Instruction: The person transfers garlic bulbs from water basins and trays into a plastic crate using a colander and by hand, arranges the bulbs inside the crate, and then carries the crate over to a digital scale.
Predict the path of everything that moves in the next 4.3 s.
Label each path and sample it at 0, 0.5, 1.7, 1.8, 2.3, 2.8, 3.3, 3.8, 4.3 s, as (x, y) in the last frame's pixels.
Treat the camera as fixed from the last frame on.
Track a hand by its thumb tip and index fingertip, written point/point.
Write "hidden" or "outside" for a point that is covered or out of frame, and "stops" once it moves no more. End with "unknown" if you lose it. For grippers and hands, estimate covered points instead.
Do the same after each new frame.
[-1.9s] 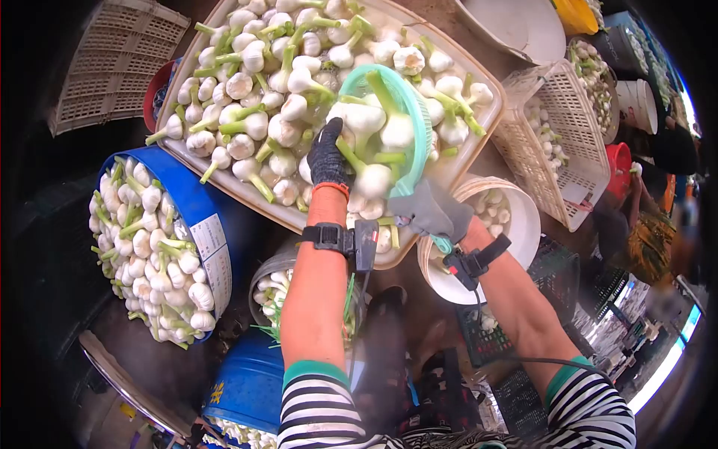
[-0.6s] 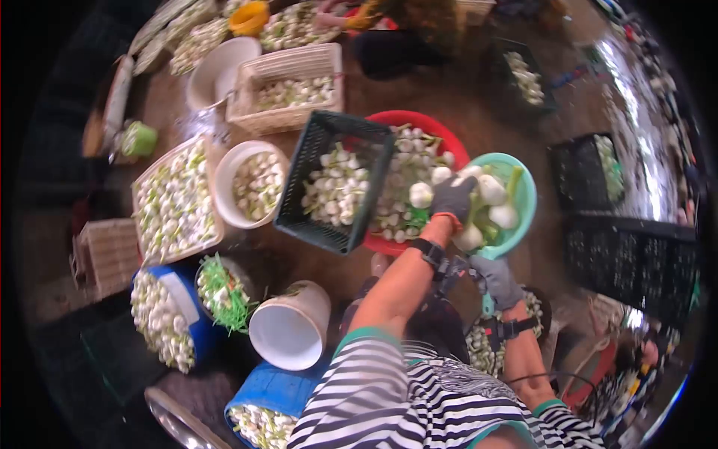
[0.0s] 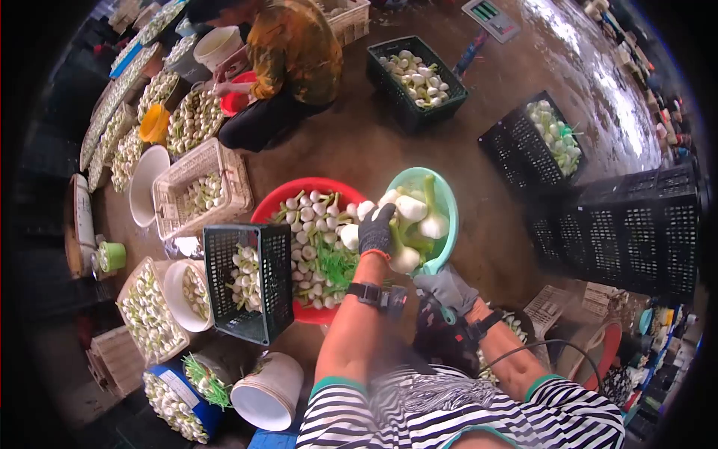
mint green colander: (421, 219) (508, 105) (456, 59) (435, 70) (415, 130) (427, 150) (432, 166) (432, 165) (433, 157)
scoop of garlic bulbs: (404, 222) (497, 96) (421, 11) (421, 11) (421, 11) (421, 11) hidden hidden hidden
left hand: (391, 219)/(393, 210) (482, 96)/(478, 103) (409, 65)/(416, 72) (425, 88)/(421, 91) (427, 130)/(428, 139) (440, 150)/(448, 156) (447, 167)/(454, 172) (446, 166)/(456, 169) (448, 163)/(456, 158)
right hand: (416, 280)/(419, 284) (506, 146)/(510, 153) (453, 78)/(454, 80) (447, 69)/(445, 72) (416, 52)/(414, 46) (398, 61)/(396, 50) (404, 67)/(404, 61) (413, 59)/(407, 53) (421, 94)/(411, 89)

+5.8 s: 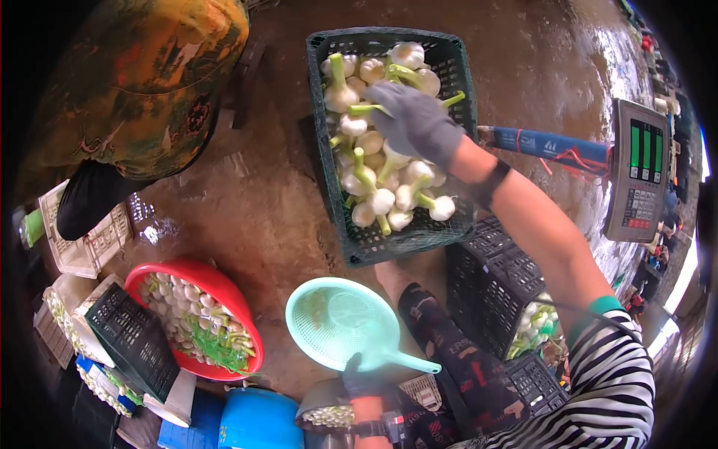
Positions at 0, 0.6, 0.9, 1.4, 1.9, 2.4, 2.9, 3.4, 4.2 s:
mint green colander: (342, 324) (353, 318) (348, 318) (354, 314) (340, 331) (336, 334) (317, 337) (337, 323) (339, 320)
garlic bulb with stalk: hidden hidden hidden hidden hidden (419, 83) (419, 83) (417, 72) (443, 72)
left hand: (355, 357)/(364, 347) (378, 355)/(368, 349) (361, 352)/(367, 346) (366, 346)/(360, 339) (354, 362)/(361, 353) (355, 367)/(360, 356) (334, 365)/(351, 357) (351, 355)/(355, 343) (355, 354)/(354, 342)
right hand: (377, 118)/(369, 100) (332, 87)/(346, 83) (394, 59)/(403, 46) (378, 87)/(382, 58) (345, 162)/(353, 157) (347, 164)/(342, 160) (317, 245)/(318, 233) (403, 77)/(404, 74) (433, 84)/(434, 64)

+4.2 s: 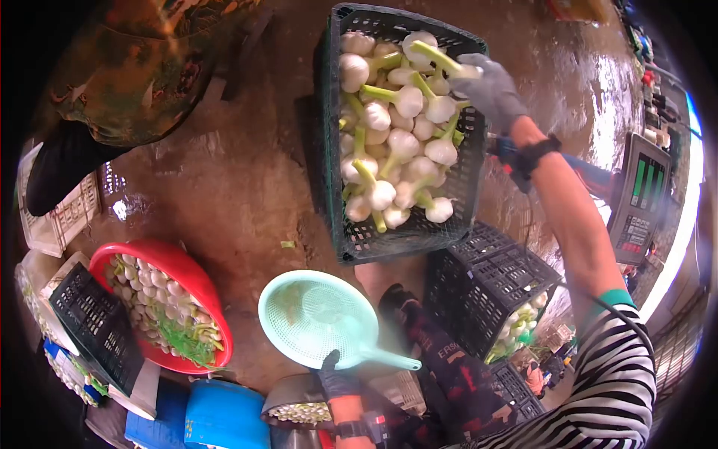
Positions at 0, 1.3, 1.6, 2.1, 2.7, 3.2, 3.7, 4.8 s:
mint green colander: (319, 319) (317, 312) (318, 310) (322, 305) (318, 307) (317, 307) (325, 301) (165, 304)
garlic bulb with stalk: (466, 72) (476, 61) (458, 66) (451, 74) (441, 73) (440, 75) hidden hidden
left hand: (335, 356)/(333, 343) (336, 349)/(320, 339) (332, 347)/(320, 336) (339, 339)/(339, 332) (335, 339)/(332, 331) (336, 341)/(332, 331) (342, 334)/(346, 324) (186, 347)/(168, 355)
right hand: (456, 81)/(458, 62) (484, 65)/(481, 44) (459, 73)/(460, 53) (447, 88)/(442, 61) (436, 66)/(440, 75) (438, 73)/(450, 65) (419, 64)/(431, 64) (192, 320)/(179, 305)

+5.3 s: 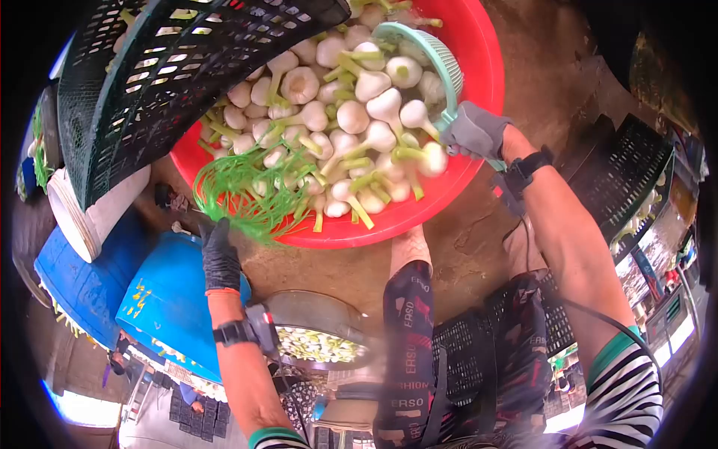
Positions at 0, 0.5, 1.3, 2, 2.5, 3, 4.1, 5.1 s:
mint green colander: (426, 70) (415, 93) (600, 211) (674, 230) (602, 221) (507, 216) stops
heap of garlic bulbs: (376, 95) (376, 96) (611, 200) (640, 196) (638, 185) (638, 185) (638, 185) hidden
left hand: (233, 226)/(214, 211) (363, 87)/(321, 83) (618, 218)/(625, 179) (643, 224)/(638, 219) (616, 273)/(606, 260) (510, 244)/(491, 238) (653, 215)/(662, 201) (676, 217)/(673, 213)
right hand: (449, 142)/(458, 149) (419, 177)/(416, 176) (610, 309)/(606, 302) (657, 254)/(654, 253) (632, 318)/(624, 305) (626, 313)/(619, 305) (659, 236)/(667, 232) (676, 233)/(674, 227)

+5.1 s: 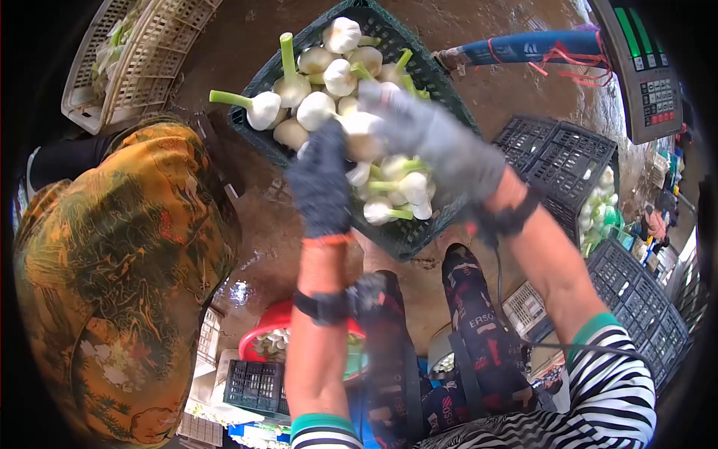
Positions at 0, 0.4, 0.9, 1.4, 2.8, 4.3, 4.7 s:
left hand: (340, 135)/(340, 123) (334, 215)/(338, 183) (334, 187)/(323, 172) (305, 90)/(292, 72) (395, 192)/(380, 195) (365, 54)/(339, 23) (342, 201)/(330, 185)
right hand: (381, 128)/(375, 111) (410, 110)/(405, 69) (395, 81)/(389, 58) (326, 87)/(312, 77) (452, 172)/(440, 159) (386, 70)/(385, 37) (465, 173)/(464, 156)

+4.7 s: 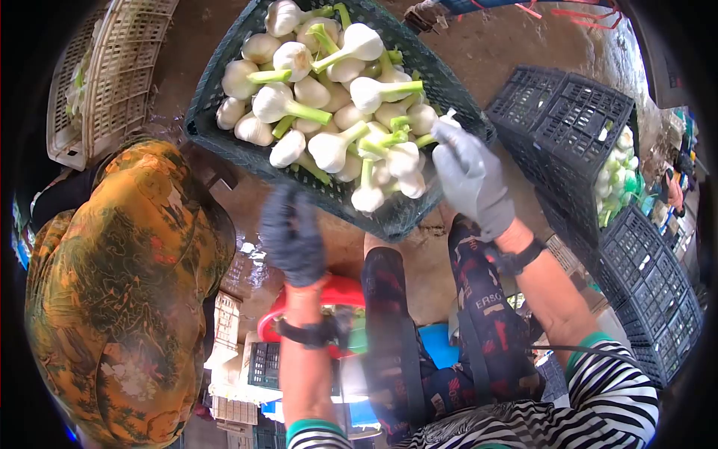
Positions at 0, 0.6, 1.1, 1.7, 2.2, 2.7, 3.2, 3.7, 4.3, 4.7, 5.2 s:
garlic bulb with stalk: hidden hidden hidden hidden (393, 158) (398, 206) (430, 228) (404, 181) (391, 151) (396, 148) (396, 148)
garlic bulb with stalk: hidden (376, 142) (396, 153) (388, 151) (406, 147) (429, 156) (446, 199) (427, 157) (420, 147) hidden hidden
left hand: (306, 196)/(290, 181) (365, 176)/(347, 160) (367, 169)/(322, 146) (383, 146)/(352, 104) (404, 167)/(378, 144) (409, 202)/(391, 178) (417, 205)/(419, 191) (400, 162)/(394, 158) (403, 150)/(371, 146) (383, 149)/(354, 129) (357, 132)/(337, 115)
right hand: (446, 146)/(443, 125) (415, 145)/(406, 134) (412, 164)/(414, 130) (408, 145)/(409, 134) (407, 153)/(400, 137) (453, 146)/(442, 144) (449, 202)/(439, 181) (428, 154)/(438, 140) (422, 142)/(415, 131) (430, 127)/(421, 116) (383, 110)/(391, 62)

